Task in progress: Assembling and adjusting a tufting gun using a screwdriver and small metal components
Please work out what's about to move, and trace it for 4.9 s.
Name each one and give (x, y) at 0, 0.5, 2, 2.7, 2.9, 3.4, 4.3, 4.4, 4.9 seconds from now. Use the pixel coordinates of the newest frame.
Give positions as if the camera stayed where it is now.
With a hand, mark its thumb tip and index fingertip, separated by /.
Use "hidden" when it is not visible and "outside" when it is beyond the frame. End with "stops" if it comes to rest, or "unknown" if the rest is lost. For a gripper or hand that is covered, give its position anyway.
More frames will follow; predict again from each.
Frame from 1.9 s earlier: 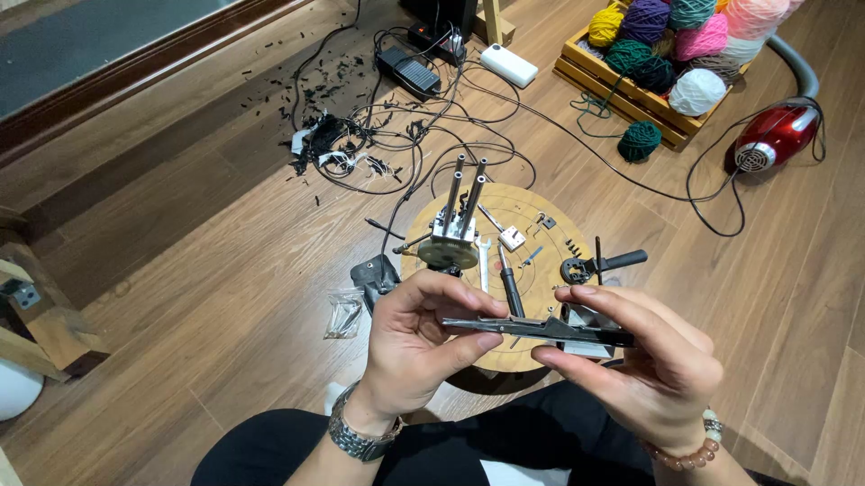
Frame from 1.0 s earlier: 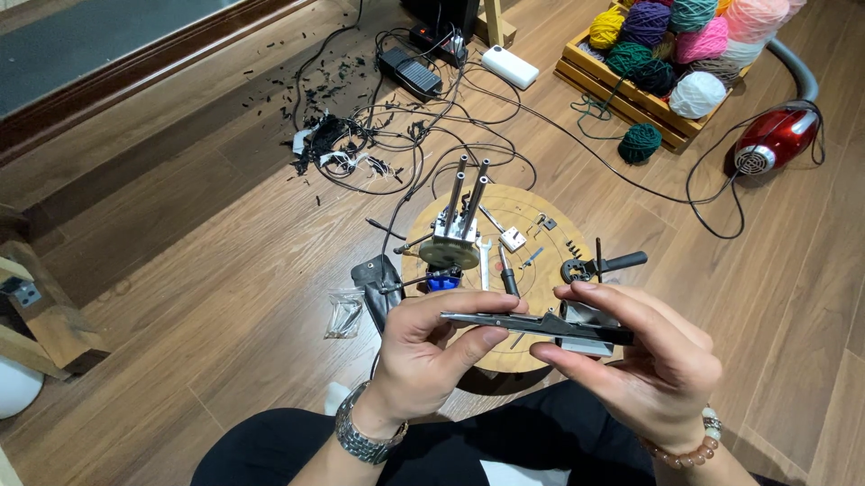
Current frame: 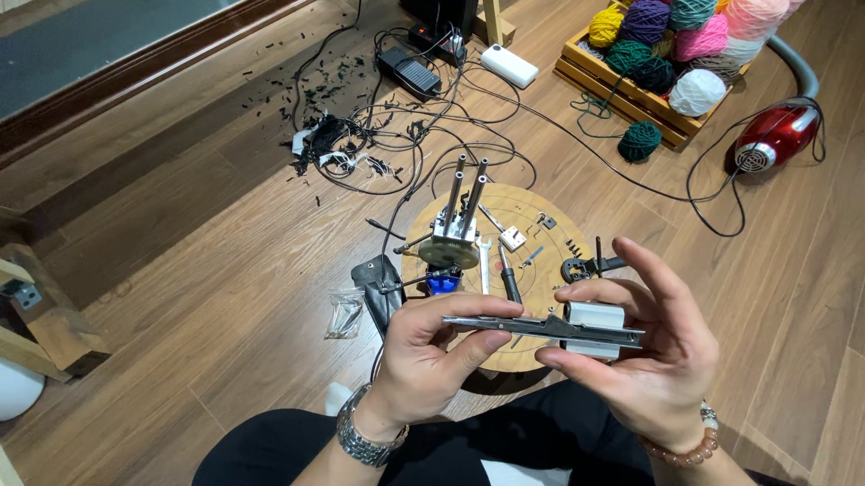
left hand: (508, 337)/(515, 311) (511, 347)/(517, 321) (506, 339)/(520, 325) (501, 328)/(516, 310) (495, 323)/(509, 309) (494, 323)/(507, 307) (497, 329)/(457, 303) (498, 330)/(458, 304) (468, 312)/(464, 295)
right hand: (542, 366)/(623, 244) (548, 370)/(631, 248) (541, 371)/(598, 265) (544, 364)/(612, 256) (536, 361)/(605, 263) (535, 357)/(608, 259) (540, 354)/(614, 266) (539, 356)/(610, 268) (545, 357)/(617, 264)

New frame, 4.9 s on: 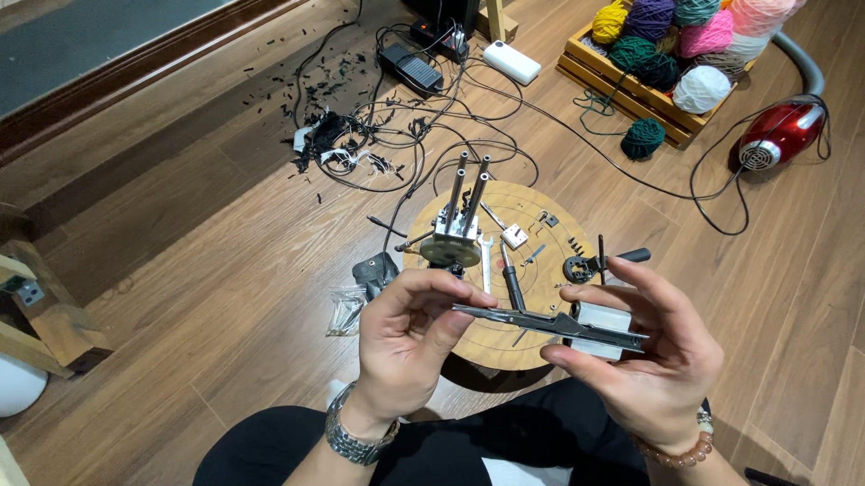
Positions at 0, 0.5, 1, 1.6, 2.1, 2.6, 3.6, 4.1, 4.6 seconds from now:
metal scissor assembly with aluminium block: (565, 325) (564, 322) (561, 324) (558, 325) (556, 321) (532, 309) (538, 307) (522, 310) (493, 340)
left hand: (469, 312)/(464, 294) (468, 309)/(465, 293) (492, 326)/(449, 300) (463, 306)/(458, 284) (483, 321)/(450, 295) (481, 303)/(449, 269) (468, 289)/(444, 256) (445, 272)/(439, 263) (461, 277)/(457, 267)
right hand: (546, 357)/(620, 264) (544, 354)/(619, 259) (543, 356)/(616, 266) (537, 359)/(614, 261) (539, 357)/(607, 259) (568, 300)/(528, 277) (521, 339)/(557, 284) (504, 341)/(525, 296) (499, 352)/(487, 325)

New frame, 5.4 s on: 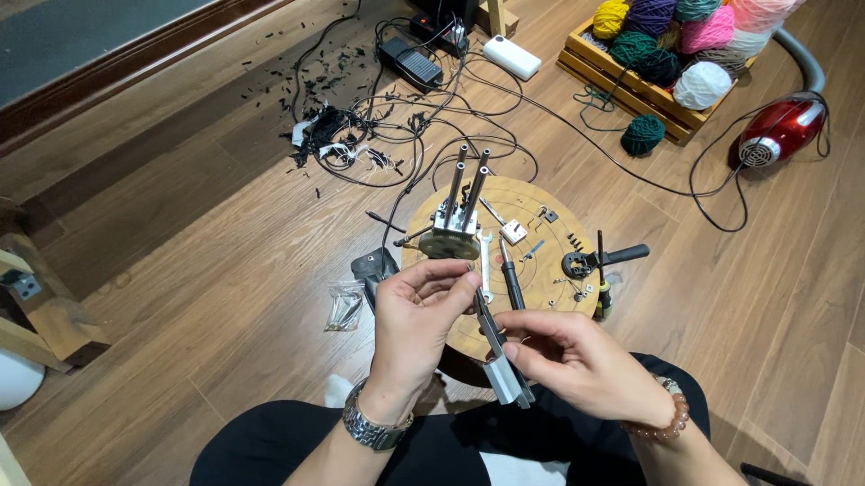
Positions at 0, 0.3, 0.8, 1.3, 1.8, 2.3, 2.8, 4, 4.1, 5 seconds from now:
metal scissor assembly with aluminium block: (497, 354) (516, 302) (525, 299) (525, 300) (522, 300) (521, 298) (522, 297) (499, 300) (498, 300) (455, 292)
long screwdriver with black and yellow handle: (601, 277) (601, 277) (601, 277) (601, 277) (601, 277) (601, 277) (601, 277) (601, 277) (620, 282) (639, 366)
left hand: (476, 279)/(469, 269) (521, 319)/(501, 253) (529, 334)/(549, 293) (525, 333)/(535, 295) (518, 320)/(523, 302) (514, 312)/(524, 302) (513, 311)/(523, 301) (488, 290)/(527, 292) (485, 289)/(526, 287) (430, 277)/(476, 269)
right hand: (506, 350)/(484, 335) (528, 315)/(517, 285) (532, 310)/(527, 282) (540, 321)/(527, 284) (538, 313)/(525, 283) (538, 312)/(524, 280) (539, 308)/(526, 276) (606, 306)/(616, 286) (597, 303)/(603, 282) (663, 378)/(656, 329)

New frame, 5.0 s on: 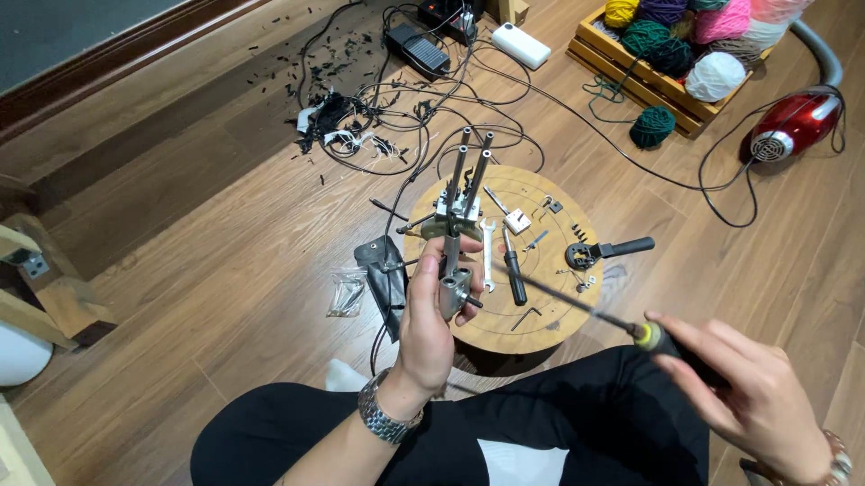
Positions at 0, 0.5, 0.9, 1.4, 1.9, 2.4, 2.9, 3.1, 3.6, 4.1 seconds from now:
metal scissor assembly with aluminium block: (453, 274) (458, 276) (459, 273) (459, 265) (458, 264) (460, 265) (473, 265) (461, 262) (471, 281) (473, 282)
long screwdriver with black and yellow handle: hidden hidden (610, 343) (609, 346) (618, 351) (624, 351) (637, 339) hidden (631, 304) (625, 343)
left hand: (428, 258)/(475, 252) (437, 268)/(489, 256) (441, 265)/(490, 258) (446, 269)/(485, 247) (448, 273)/(485, 249) (449, 272)/(487, 245) (457, 270)/(481, 233) (451, 261)/(488, 239) (445, 252)/(517, 268) (434, 250)/(519, 271)
right hand: (661, 366)/(655, 316) (654, 378)/(646, 326) (654, 371)/(647, 331) (642, 385)/(635, 335) (639, 394)/(628, 343) (637, 399)/(620, 345) (647, 395)/(633, 349) (667, 365)/(659, 329) (627, 340)/(624, 326) (616, 371)/(615, 356)

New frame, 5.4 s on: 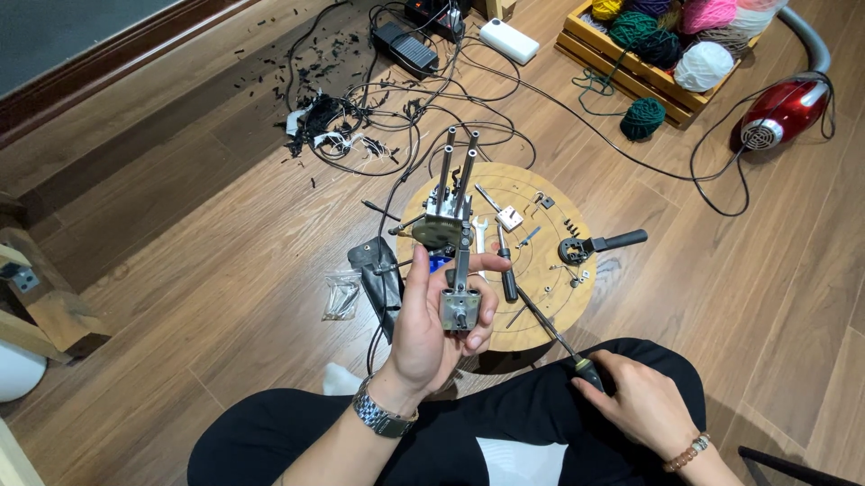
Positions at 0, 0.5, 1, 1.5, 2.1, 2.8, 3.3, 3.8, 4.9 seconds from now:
metal scissor assembly with aluminium block: (461, 281) (457, 276) (458, 285) (470, 280) (463, 276) (464, 275) (463, 272) (452, 273) (522, 310)
long screwdriver with black and yellow handle: (569, 351) (608, 349) (596, 380) (600, 381) (587, 380) (587, 383) (586, 383) (611, 363) (539, 392)
left hand: (418, 247)/(507, 269) (418, 244)/(501, 263) (423, 264)/(497, 266) (444, 275)/(503, 268) (444, 274)/(494, 274) (442, 276)/(492, 276) (444, 276)/(493, 275) (434, 260)/(480, 236) (515, 296)/(537, 293)
right hand: (576, 381)/(590, 371) (618, 387)/(613, 352) (627, 425)/(610, 375) (633, 427)/(614, 371) (617, 429)/(592, 368) (617, 430)/(588, 371) (615, 421)/(580, 374) (639, 405)/(610, 363) (518, 421)/(539, 416)

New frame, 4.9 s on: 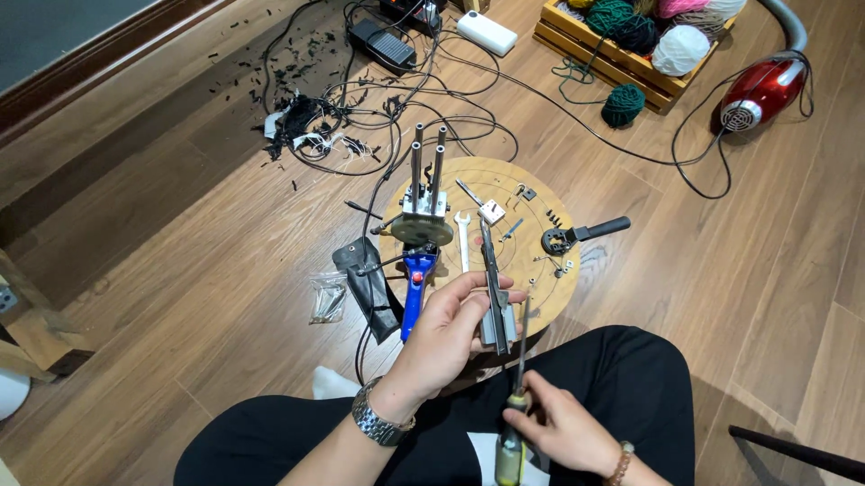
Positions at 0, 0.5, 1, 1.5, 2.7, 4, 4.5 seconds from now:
metal scissor assembly with aluminium block: (496, 304) (495, 305) (504, 313) (521, 330) (506, 343) stops
long screwdriver with black and yellow handle: (519, 385) (496, 400) (501, 409) stops
left hand: (488, 290)/(511, 285) (487, 291)/(511, 285) (502, 304)/(522, 295) (521, 332)/(526, 354) (506, 306)/(522, 348) stops
right hand: (504, 413)/(524, 408) (486, 426)/(502, 417) (549, 305)/(533, 293) (540, 323)/(548, 297) (539, 308)/(534, 277) (553, 280)/(529, 290) (549, 279)/(536, 279)

